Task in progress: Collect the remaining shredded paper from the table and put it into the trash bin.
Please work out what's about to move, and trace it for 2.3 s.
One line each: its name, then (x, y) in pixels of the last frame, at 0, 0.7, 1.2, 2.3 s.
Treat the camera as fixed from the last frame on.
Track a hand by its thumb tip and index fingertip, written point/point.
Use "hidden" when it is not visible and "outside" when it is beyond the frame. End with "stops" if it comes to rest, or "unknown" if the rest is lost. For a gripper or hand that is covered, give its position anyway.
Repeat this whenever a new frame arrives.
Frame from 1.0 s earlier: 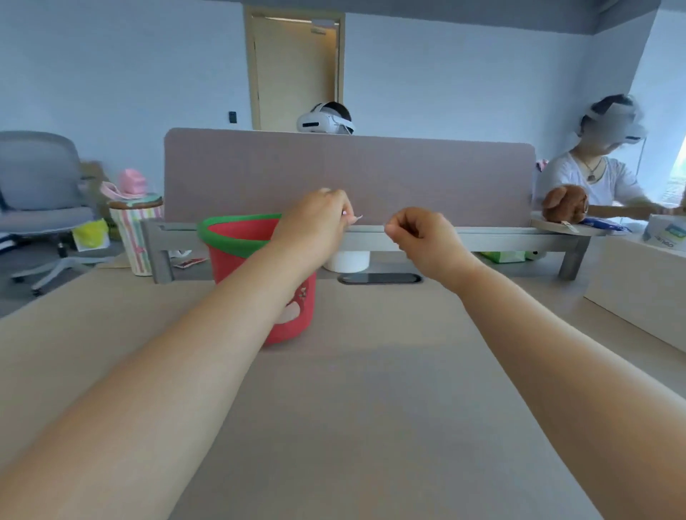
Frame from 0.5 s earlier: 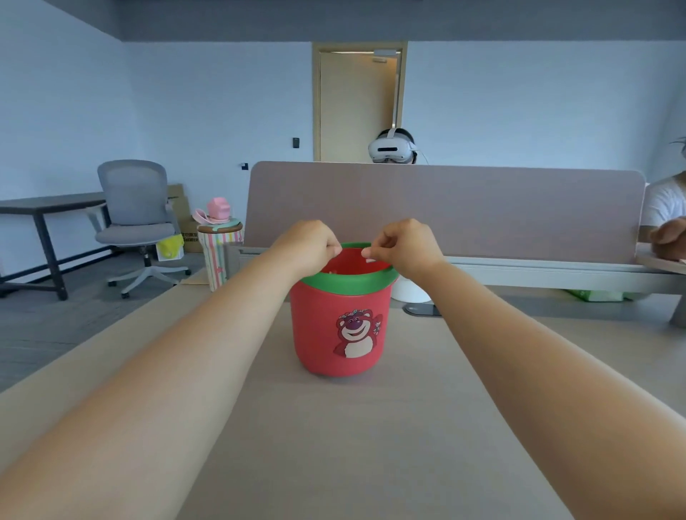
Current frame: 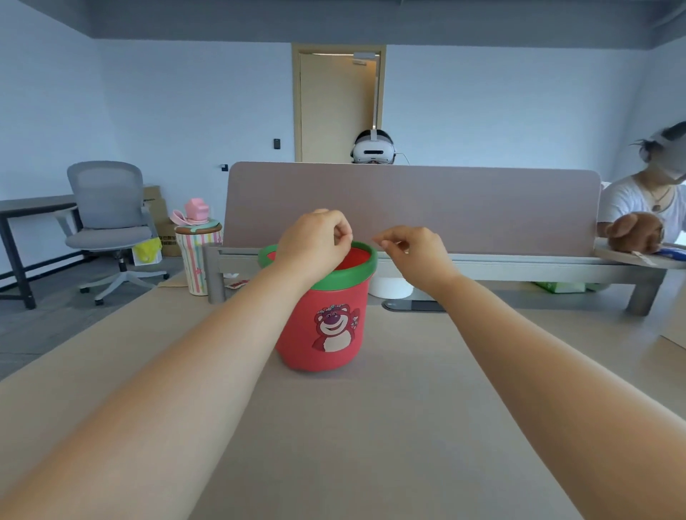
small white paper shreds: (406, 252) (667, 427) (633, 435) hidden
left hand: (346, 234)/(350, 239) (541, 414)/(529, 394) (538, 414)/(531, 401) (273, 410)/(278, 402)
right hand: (384, 240)/(375, 240) (632, 426)/(628, 425) (600, 433)/(598, 431) (328, 234)/(324, 246)

